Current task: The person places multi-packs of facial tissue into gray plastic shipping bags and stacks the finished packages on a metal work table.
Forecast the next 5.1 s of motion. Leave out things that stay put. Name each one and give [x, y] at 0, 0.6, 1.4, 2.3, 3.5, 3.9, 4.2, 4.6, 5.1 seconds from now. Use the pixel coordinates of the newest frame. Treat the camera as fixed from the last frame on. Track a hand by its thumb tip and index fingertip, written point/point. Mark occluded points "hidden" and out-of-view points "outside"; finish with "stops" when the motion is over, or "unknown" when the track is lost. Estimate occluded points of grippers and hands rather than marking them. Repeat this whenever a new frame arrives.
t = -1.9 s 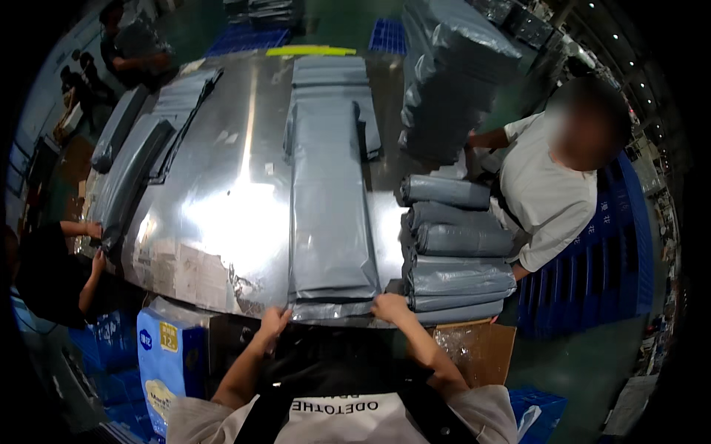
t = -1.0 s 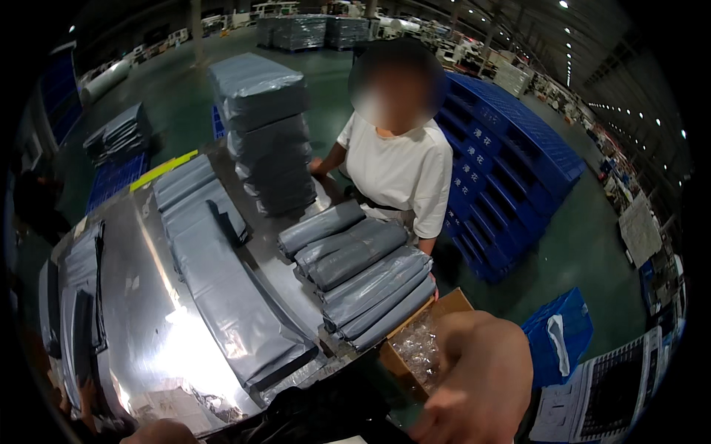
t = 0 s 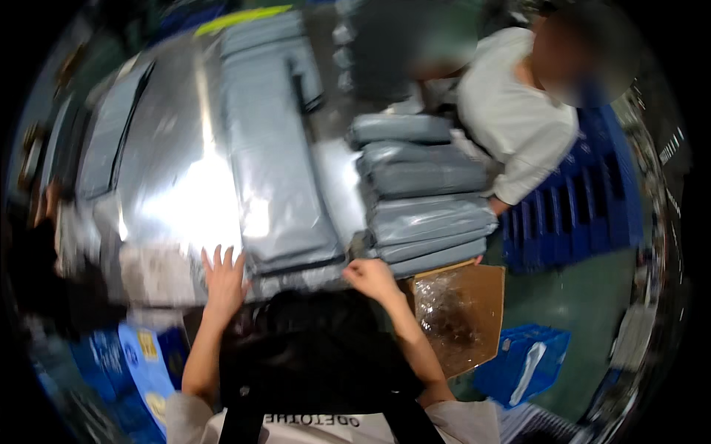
filled gray plastic shipping bag: [278, 172] [255, 187] [255, 141] [247, 154] [270, 181] [271, 196] [269, 164] [258, 136] [261, 101]
left hand: [254, 287]/[246, 257] [258, 275]/[254, 278] [474, 229]/[545, 162] [254, 235]/[224, 198] [250, 294]/[253, 300] [235, 260]/[253, 239] [245, 261]/[248, 251] [241, 224]/[245, 219] [226, 167]/[248, 164]
right hand: [350, 271]/[354, 268] [295, 257]/[297, 253] [309, 258]/[315, 255] [293, 252]/[297, 253] [414, 313]/[411, 301] [349, 238]/[325, 226] [349, 227]/[344, 226] [318, 197]/[317, 197] [292, 148]/[308, 120]

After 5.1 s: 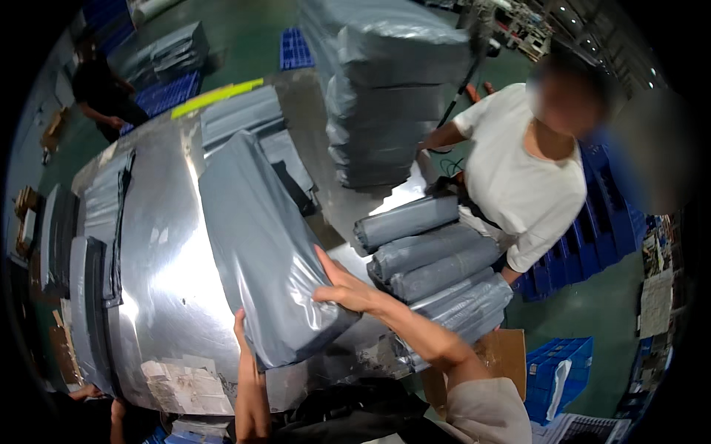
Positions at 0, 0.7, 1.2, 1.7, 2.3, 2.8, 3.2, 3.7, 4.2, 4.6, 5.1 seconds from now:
filled gray plastic shipping bag: [267, 244] outside [386, 6] outside outside outside hidden hidden hidden hidden hidden
blue Manhua tissue multi-pack: outside outside outside outside outside outside outside outside outside [175, 390] [187, 333]
right hand: [316, 296]/[321, 248] outside [476, 2]/outside [372, 321]/[374, 307] [285, 394]/[281, 377] [332, 394]/[344, 392] [351, 390]/[355, 380] [337, 384]/[334, 371] [311, 402]/[305, 392] [299, 405]/[298, 388] [326, 381]/[330, 368]

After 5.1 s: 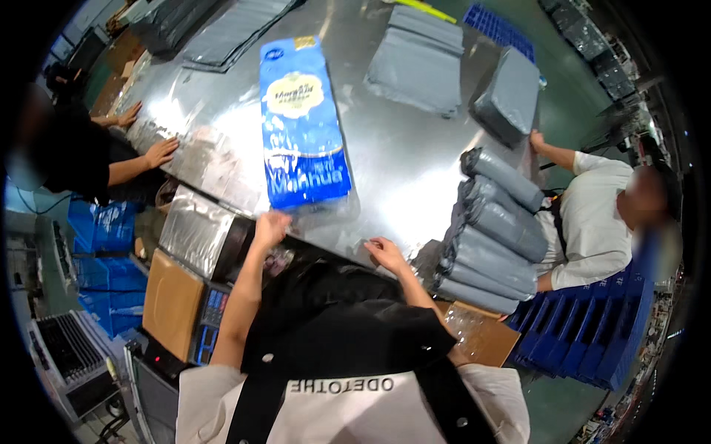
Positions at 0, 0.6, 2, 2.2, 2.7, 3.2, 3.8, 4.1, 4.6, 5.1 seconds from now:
blue Manhua tissue multi-pack: [300, 117] [315, 173] [427, 115] [427, 115] [427, 115] [427, 115] [370, 250] hidden hidden hidden
gray plastic shipping bag: [414, 75] [414, 75] [431, 55] [431, 54] [422, 66] [413, 93] [386, 152] [392, 149] [391, 153] [394, 184]
left hand: [291, 220]/[288, 224] [296, 237]/[303, 232] [415, 66]/[411, 69] [418, 65]/[414, 65] [381, 87]/[379, 86] [362, 123]/[355, 123] [333, 245]/[324, 239] [325, 242]/[315, 239] [311, 242]/[304, 248] [332, 219]/[322, 226]
right hand: [370, 244]/[375, 241] [362, 190]/[348, 194] [439, 68]/[444, 73] [438, 68]/[446, 64] [450, 110]/[449, 111] [421, 162]/[422, 161] [359, 271]/[361, 272] [359, 235]/[362, 235] [357, 259]/[359, 253] [385, 284]/[385, 281]

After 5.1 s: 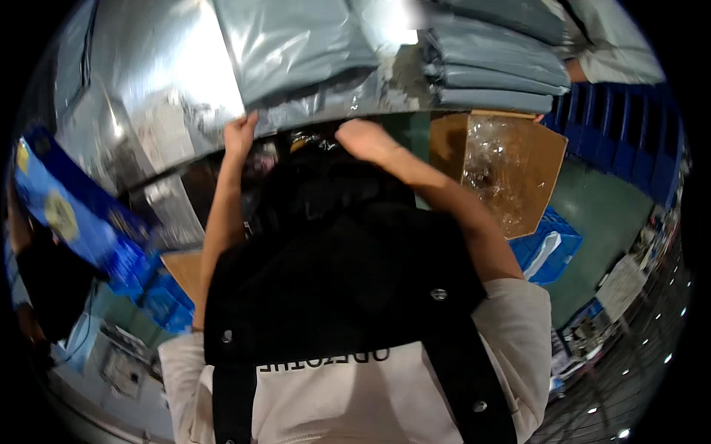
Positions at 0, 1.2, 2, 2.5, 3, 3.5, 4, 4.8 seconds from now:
gray plastic shipping bag: [291, 39] [261, 9] outside hidden hidden hidden hidden hidden
blue Manhua tissue multi-pack: hidden [134, 254] [134, 254] [134, 254] [134, 254] [134, 254] [134, 254] [204, 272]
left hand: [257, 120]/[255, 133] [219, 78]/[217, 69] outside unknown
right hand: [354, 147]/[352, 144] [339, 28]/[335, 24] outside unknown

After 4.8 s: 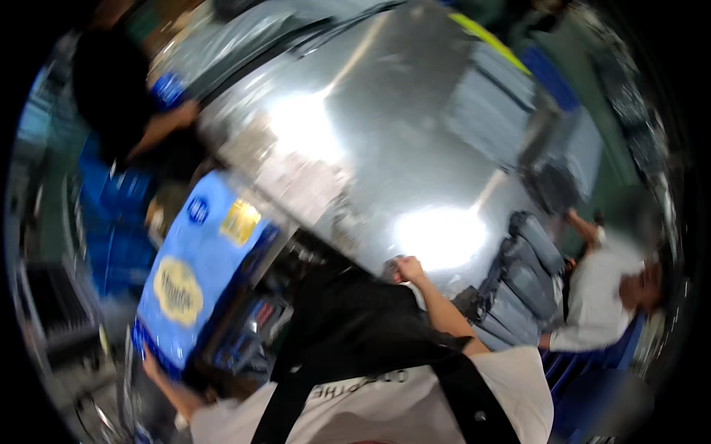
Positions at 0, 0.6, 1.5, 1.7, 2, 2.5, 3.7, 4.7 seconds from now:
blue Manhua tissue multi-pack: [198, 275] [312, 133] [392, 158] [394, 189] [422, 216] [456, 195] stops
left hand: [146, 344]/[153, 350] [252, 220]/[236, 221] [359, 271]/[355, 270] [336, 258]/[343, 266] [381, 260]/[393, 262] [395, 211]/[389, 220] [473, 110]/[469, 109] [434, 141]/[431, 142]
right hand: [396, 254]/[395, 269] [381, 247]/[379, 260] [435, 218]/[419, 217] [442, 246]/[425, 229] [462, 295]/[472, 246] [470, 253]/[473, 252] [497, 128]/[498, 132] [497, 187]/[495, 187]

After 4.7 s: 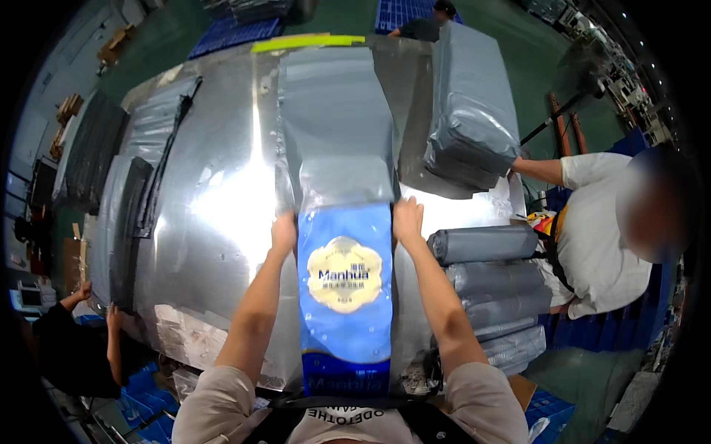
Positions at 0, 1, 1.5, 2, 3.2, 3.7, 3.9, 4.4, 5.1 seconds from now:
gray plastic shipping bag: [339, 150] [340, 302] [343, 327] [334, 325] [338, 301] [329, 262] [346, 269] [500, 166] [497, 90]
left hand: [297, 220]/[298, 221] [303, 382]/[303, 389] [302, 384]/[301, 386] [299, 374]/[294, 375] [284, 343]/[288, 335] [294, 301]/[307, 296] [302, 306]/[315, 299] [428, 111]/[435, 113] [487, 93]/[456, 58]
right hand: [400, 214]/[399, 213] [358, 386]/[367, 380] [345, 383]/[346, 376] [369, 396]/[367, 393] [401, 330]/[396, 323] [383, 292]/[389, 285] [393, 318]/[405, 281] [569, 200]/[565, 149] [527, 120]/[553, 103]

